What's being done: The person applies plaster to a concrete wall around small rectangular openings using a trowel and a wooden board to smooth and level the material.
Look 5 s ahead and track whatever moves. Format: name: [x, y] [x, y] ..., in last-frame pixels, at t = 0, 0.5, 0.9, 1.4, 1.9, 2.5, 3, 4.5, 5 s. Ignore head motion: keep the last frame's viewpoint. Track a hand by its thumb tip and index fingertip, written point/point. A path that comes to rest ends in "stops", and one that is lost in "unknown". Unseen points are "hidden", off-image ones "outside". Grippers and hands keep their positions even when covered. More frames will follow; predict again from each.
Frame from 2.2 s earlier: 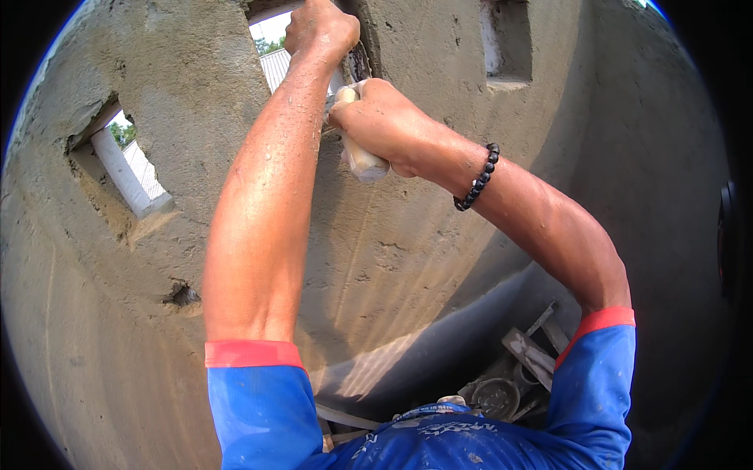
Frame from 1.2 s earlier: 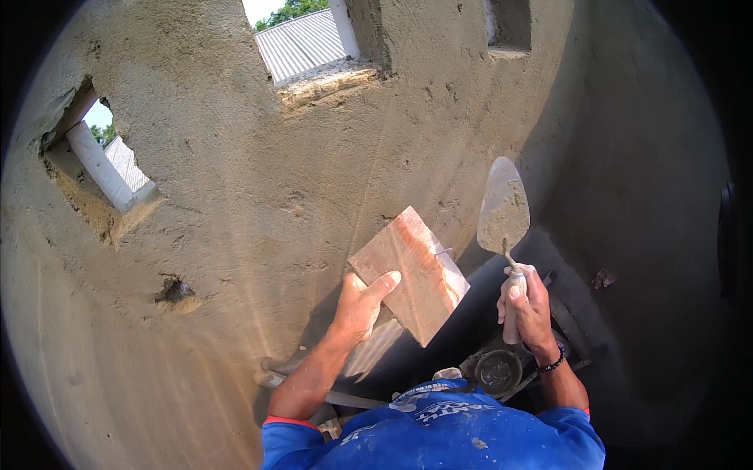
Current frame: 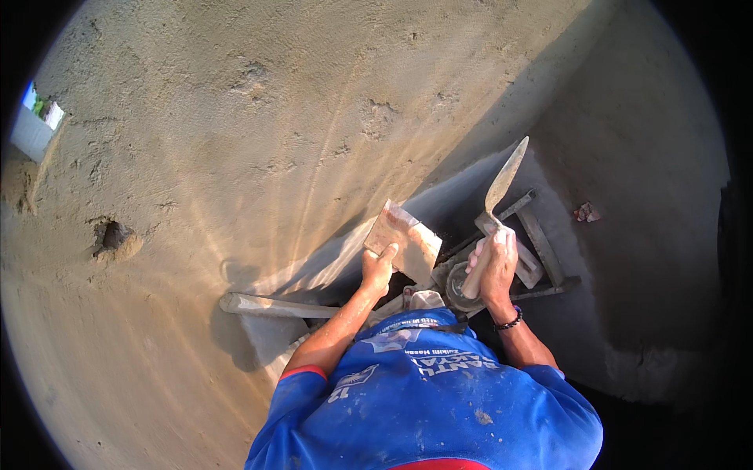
steel trowel with wooden handle: [493, 214] [414, 255] [405, 256] [402, 256] [406, 239] [444, 261] [430, 254] hidden hidden
small flat wooden board: [404, 242] [389, 258] [385, 257] [380, 269] [377, 268] [398, 302] [364, 300] hidden hidden
left hand: [396, 247]/[392, 237] [385, 254]/[382, 248] [381, 259]/[377, 253] [376, 268]/[373, 263] [370, 270]/[368, 265] [385, 299]/[382, 300] [349, 295]/[356, 298] [368, 272]/[370, 268] [370, 273]/[373, 270]
right hand: [484, 234]/[475, 237] [429, 246]/[428, 254] [417, 247]/[417, 255] [408, 253]/[410, 264] [410, 242]/[411, 253] [448, 260]/[452, 268] [441, 270]/[441, 275] unknown

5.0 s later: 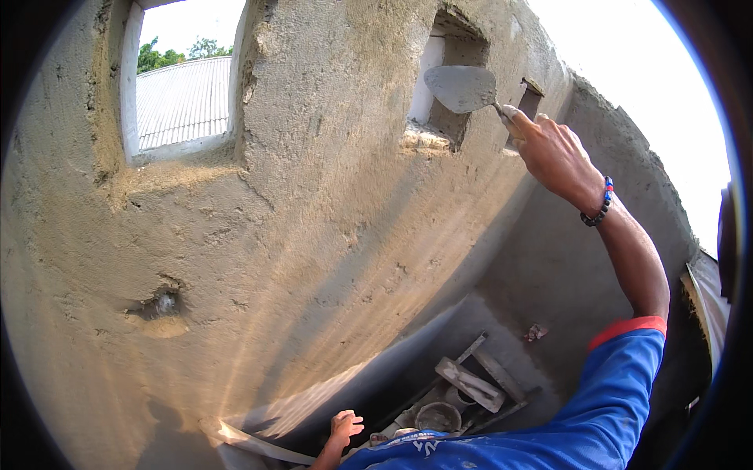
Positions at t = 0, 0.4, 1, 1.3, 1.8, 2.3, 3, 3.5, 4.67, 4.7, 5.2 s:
steel trowel with wooden handle: [486, 99] [489, 73] [471, 45] [471, 53] [530, 105] [495, 87] [476, 76] [457, 94] [449, 100] [447, 106] [477, 93]
left hand: [353, 413]/[353, 412] [348, 412]/[349, 411] [361, 413]/[362, 412] [349, 411]/[352, 409] [336, 415]/[337, 415] [326, 418]/[326, 417] [317, 428]/[317, 427] [322, 410]/[321, 411] [314, 424]/[315, 424] stops
right hand: [534, 138]/[522, 112] [522, 112]/[520, 106] [488, 73]/[487, 72] [490, 80]/[500, 79] [546, 156]/[546, 132] [520, 126]/[516, 119] [482, 94]/[476, 83] [466, 87]/[460, 79] [452, 80]/[445, 78] [453, 81]/[445, 79] [463, 89]/[456, 87]

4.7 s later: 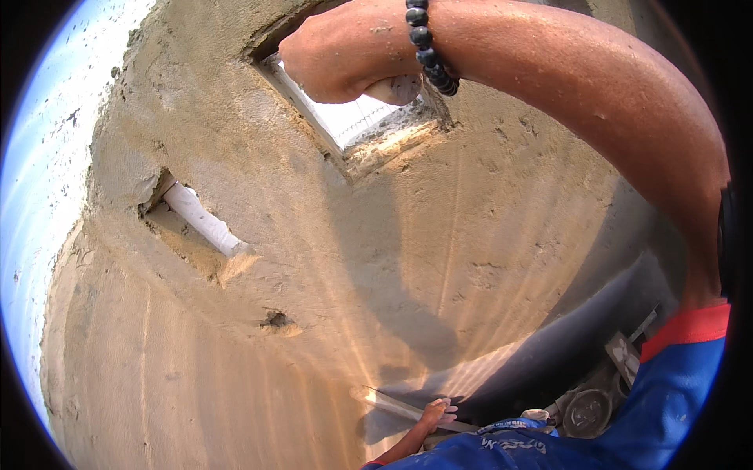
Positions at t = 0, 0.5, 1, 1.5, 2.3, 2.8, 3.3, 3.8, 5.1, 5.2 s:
steel trowel with wooden handle: [388, 90] [406, 43] [432, 75] [322, 79] [359, 82] [309, 59] hidden hidden [321, 112] [332, 116]
left hand: [446, 401]/[450, 401] [448, 400]/[451, 399] [446, 390]/[449, 390] [442, 403]/[444, 402] [442, 403]/[445, 402] [445, 400]/[448, 398] [450, 393]/[453, 393] [445, 398]/[449, 398] [456, 391]/[460, 390] [458, 390]/[461, 388]
right hand: [362, 64]/[360, 65] [375, 64]/[374, 64] [372, 69]/[371, 71] [389, 97]/[386, 98] [417, 126]/[405, 122] [413, 77]/[404, 80] [419, 87]/[412, 90] [415, 94]/[408, 97] [361, 99]/[366, 94] [373, 113]/[377, 108]

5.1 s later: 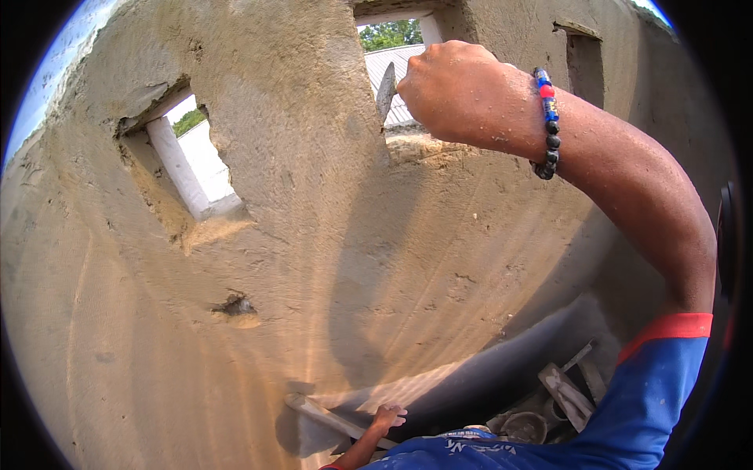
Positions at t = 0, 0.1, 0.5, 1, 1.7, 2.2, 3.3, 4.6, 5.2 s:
steel trowel with wooden handle: [389, 92] [389, 100] [437, 72] [453, 99] [489, 40] [440, 100] [596, 249] [566, 261] [567, 238]
left hand: [399, 406]/[400, 405] [400, 404]/[402, 404] [405, 408]/[406, 407] [417, 408]/[420, 405] [432, 378]/[442, 365] [417, 250]/[414, 215] [418, 115]/[406, 116] [435, 116]/[402, 118] [424, 150]/[432, 112]
right hand: [436, 95]/[437, 93] [432, 112]/[433, 109] [487, 95]/[475, 87] [484, 114]/[486, 115] [458, 102]/[457, 96] [488, 88]/[491, 91] [637, 268]/[624, 242] [605, 267]/[589, 251] [592, 282]/[583, 240]

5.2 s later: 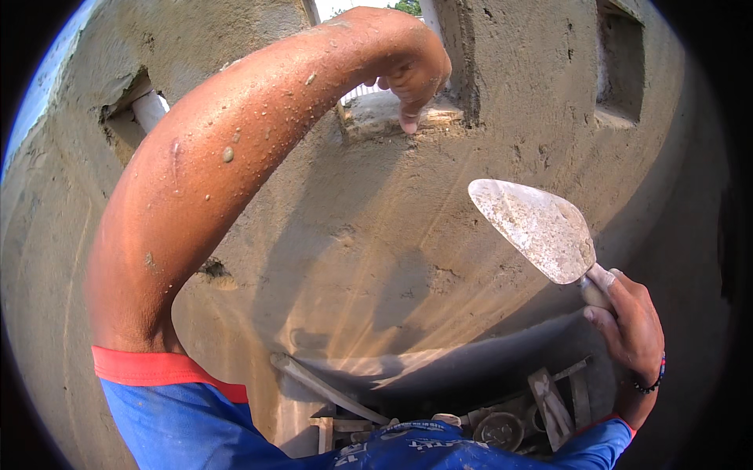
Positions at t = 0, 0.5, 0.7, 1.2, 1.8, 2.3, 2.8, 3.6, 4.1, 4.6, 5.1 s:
steel trowel with wooden handle: [571, 258] [547, 247] [537, 246] [456, 98] [371, 115] [554, 185] [545, 261] [546, 274] [540, 284] [538, 274] [543, 235]
left hand: [406, 124]/[429, 81] [399, 130]/[428, 85] [400, 127]/[428, 90] outside [270, 36]/[302, 13] [377, 64]/[399, 44] [404, 136]/[416, 88] [418, 79]/[405, 75] [423, 80]/[414, 80] [428, 84]/[410, 84] [432, 86]/[417, 91]
right hand: [588, 321]/[590, 267] [565, 327]/[569, 267] [564, 315]/[560, 254] [589, 207]/[541, 139] [581, 196]/[527, 131] [612, 283]/[607, 232] [577, 319]/[573, 267] [568, 329]/[567, 281] [560, 333]/[561, 290] [555, 327]/[559, 283] [564, 304]/[564, 251]

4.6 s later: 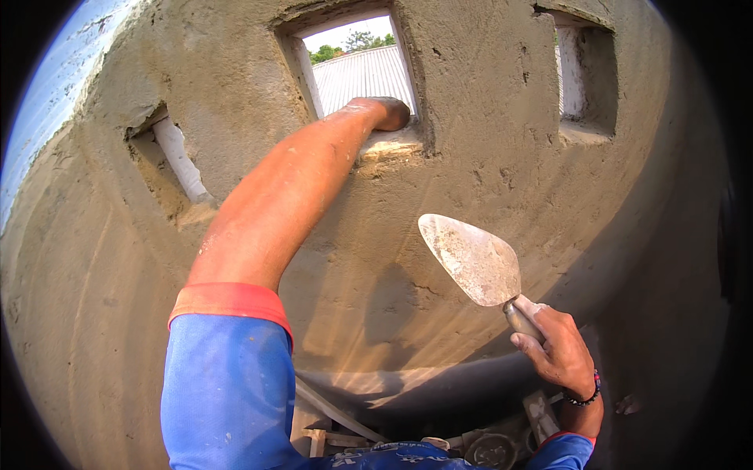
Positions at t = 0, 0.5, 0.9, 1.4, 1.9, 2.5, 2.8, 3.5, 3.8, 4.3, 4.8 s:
steel trowel with wooden handle: [501, 290] [499, 252] [488, 235] [484, 237] [490, 224] [482, 228] [471, 215] [433, 218] [424, 199] [415, 181] [403, 187]
left hand: [410, 116]/[397, 116] [413, 118]/[402, 123] [415, 113]/[402, 119] [407, 109]/[402, 115] [382, 105]/[386, 103] [348, 167]/[386, 124] [350, 164]/[382, 131] [349, 156]/[351, 144] [348, 157]/[350, 148] [346, 158]/[353, 149] [342, 153]/[347, 146]
right hand: [519, 341]/[522, 299] [522, 317]/[519, 266] [518, 303]/[510, 248] [510, 301]/[505, 247] [518, 291]/[511, 236] [513, 313]/[508, 253] [502, 309]/[496, 249] [456, 317]/[463, 265] [447, 293]/[452, 248] [453, 265]/[458, 225] [436, 260]/[446, 239]

